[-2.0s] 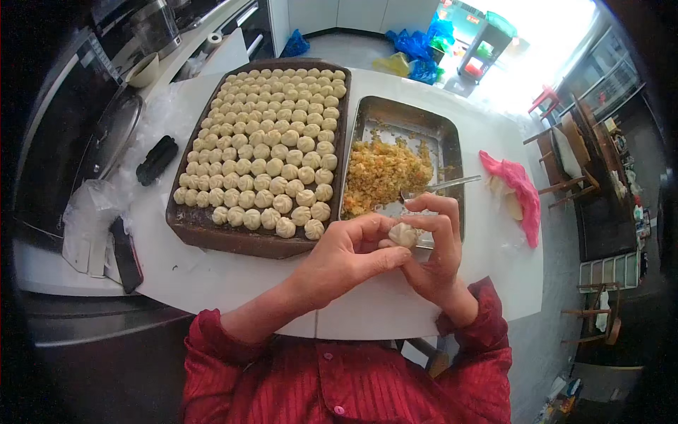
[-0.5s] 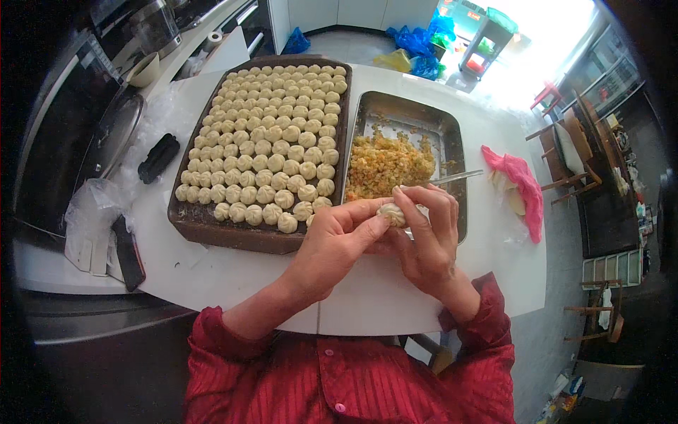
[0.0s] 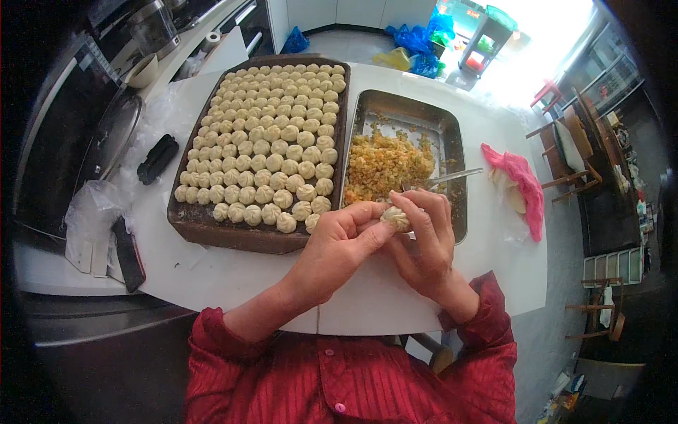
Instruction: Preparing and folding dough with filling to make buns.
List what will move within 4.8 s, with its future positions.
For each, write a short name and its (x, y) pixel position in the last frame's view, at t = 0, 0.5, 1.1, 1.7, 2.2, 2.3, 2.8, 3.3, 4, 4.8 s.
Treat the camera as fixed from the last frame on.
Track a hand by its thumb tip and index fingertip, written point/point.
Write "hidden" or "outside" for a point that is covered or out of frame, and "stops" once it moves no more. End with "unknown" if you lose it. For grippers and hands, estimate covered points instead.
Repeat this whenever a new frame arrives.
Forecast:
left hand: (390, 223)/(401, 213) (385, 218)/(396, 217) (385, 212)/(390, 202) (383, 215)/(399, 213) (385, 217)/(395, 213) (387, 219)/(394, 215) (386, 215)/(396, 211) (385, 217)/(391, 209) (385, 219)/(396, 217) (378, 213)/(392, 215)
right hand: (386, 234)/(398, 194) (391, 233)/(395, 194) (383, 239)/(401, 190) (389, 234)/(395, 189) (387, 236)/(392, 189) (386, 239)/(389, 191) (386, 237)/(390, 194) (397, 229)/(399, 198) (396, 228)/(401, 212) (396, 225)/(396, 202)

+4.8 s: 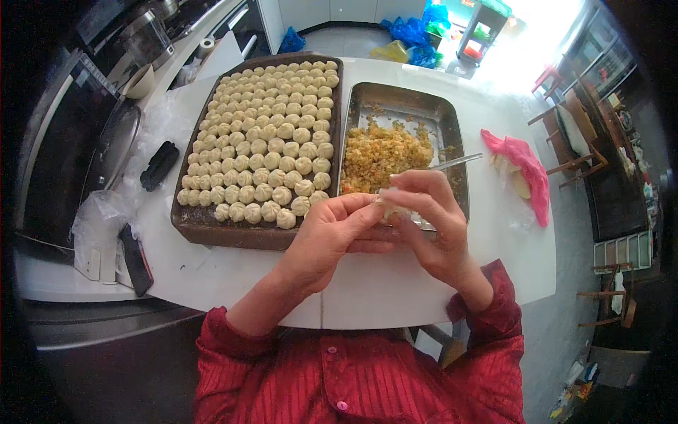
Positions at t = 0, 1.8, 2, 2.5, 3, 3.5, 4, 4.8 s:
pleated dough bun: (388, 210) (389, 210) (384, 209) (388, 208) (376, 200) (373, 199) (376, 204) (395, 210)
left hand: (376, 204)/(392, 205) (386, 219)/(395, 196) (387, 218)/(396, 197) (381, 208)/(386, 192) (364, 197)/(373, 185) (369, 199)/(375, 184) (373, 204)/(376, 190) (387, 212)/(393, 209)
right hand: (396, 216)/(393, 192) (401, 217)/(402, 188) (401, 221)/(397, 195) (401, 221)/(400, 191) (390, 230)/(391, 194) (384, 231)/(384, 199) (385, 236)/(387, 202) (389, 226)/(409, 195)

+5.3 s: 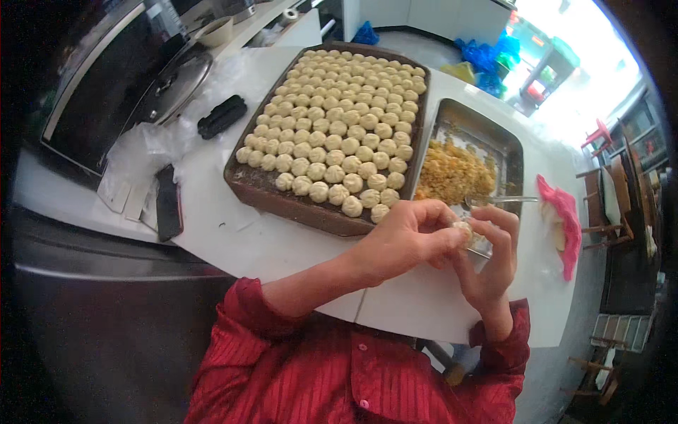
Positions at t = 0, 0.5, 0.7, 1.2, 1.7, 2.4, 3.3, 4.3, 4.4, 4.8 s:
pleated dough bun: (460, 233) (465, 231) (462, 232) (455, 227) (334, 166) (266, 177) stops
left hand: (463, 234)/(461, 236) (448, 215)/(457, 229) (453, 218)/(461, 229) (462, 235)/(461, 227) (339, 173)/(339, 160) (267, 174)/(256, 171) (260, 180)/(257, 175) (249, 181)/(245, 171) (249, 180)/(245, 171) (317, 164)/(316, 150)
right hand: (451, 243)/(474, 219) (448, 242)/(476, 217) (446, 241)/(475, 219) (455, 243)/(467, 218) (457, 242)/(478, 215) (457, 241)/(475, 214) (460, 242)/(466, 217) (538, 241)/(544, 235) (553, 244)/(556, 238) (560, 252)/(559, 249)

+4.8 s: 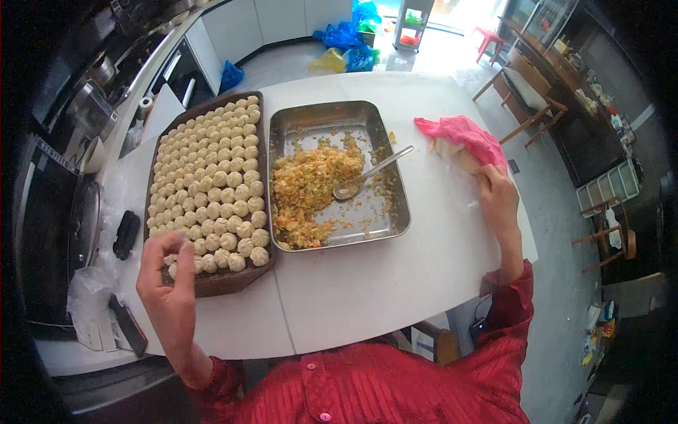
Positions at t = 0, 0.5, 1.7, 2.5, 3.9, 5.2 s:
round dough wrapper: hidden hidden (349, 229) (299, 237) (253, 195) (249, 198)
round dough wrapper: hidden hidden (352, 230) (322, 239) (326, 285) (326, 285)
metal spoon: (372, 172) (372, 172) (372, 172) (372, 172) (380, 167) (332, 201)
left hand: (184, 251)/(177, 240) (319, 237)/(315, 226) (319, 254)/(320, 238) (292, 227)/(295, 224) (237, 199)/(245, 183) (235, 203)/(242, 187)
right hand: (483, 175)/(482, 173) (481, 173)/(482, 166) (373, 211)/(366, 219) (342, 227)/(334, 231) (405, 132)/(399, 136) (349, 196)/(341, 194)

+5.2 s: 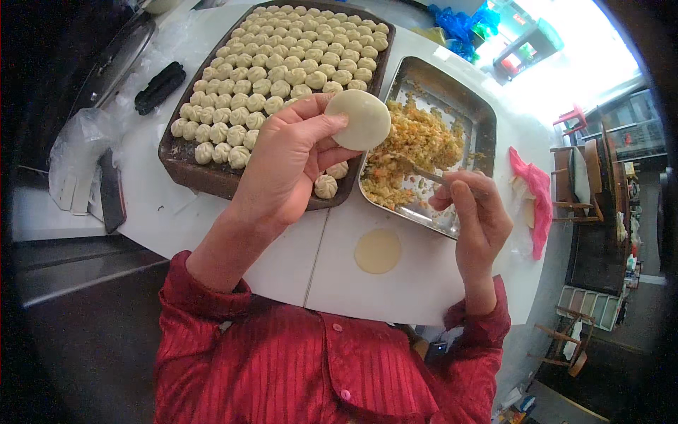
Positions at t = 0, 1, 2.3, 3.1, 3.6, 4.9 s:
round dough wrapper: (358, 120) (373, 138) (385, 156) (378, 152) (388, 171) (388, 162)
metal spoon: (426, 174) (436, 181) (459, 175) (450, 192) (461, 187) (413, 228)
left hand: (342, 116)/(355, 104) (360, 131)/(371, 117) (371, 152)/(391, 139) (362, 151)/(379, 133) (373, 166)/(392, 151) (370, 158)/(391, 145)
right hand: (458, 184)/(448, 176) (480, 174)/(463, 174) (503, 217)/(495, 202) (493, 187)/(480, 187) (508, 222)/(498, 213) (410, 227)/(422, 206)

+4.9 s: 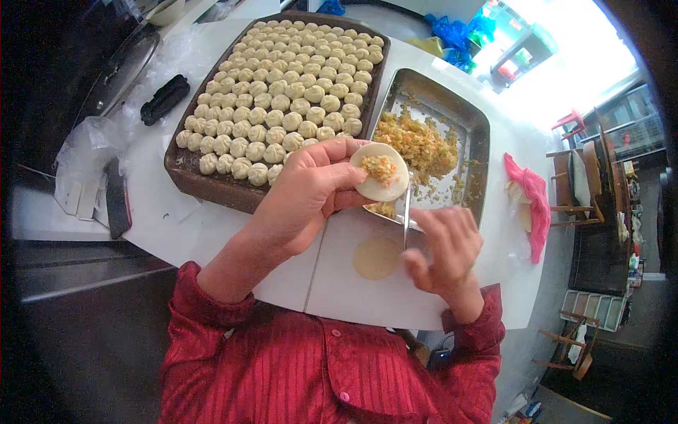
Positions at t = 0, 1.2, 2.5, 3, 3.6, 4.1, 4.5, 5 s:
round dough wrapper: (380, 172) (408, 189) (400, 199) (406, 200) (409, 211) (413, 204) (409, 201) (410, 214)
left hand: (363, 169)/(384, 156) (400, 179)/(413, 170) (405, 191)/(409, 185) (405, 188)/(410, 178) (404, 196)/(410, 192) (416, 212)/(418, 183) (405, 196)/(409, 178) (403, 202)/(410, 190)
right hand: (404, 234)/(415, 214) (410, 196)/(433, 161) (421, 194)/(425, 176) (424, 193)/(435, 188) (421, 200)/(435, 187) (432, 197)/(450, 192) (426, 199)/(441, 192) (419, 205)/(426, 197)

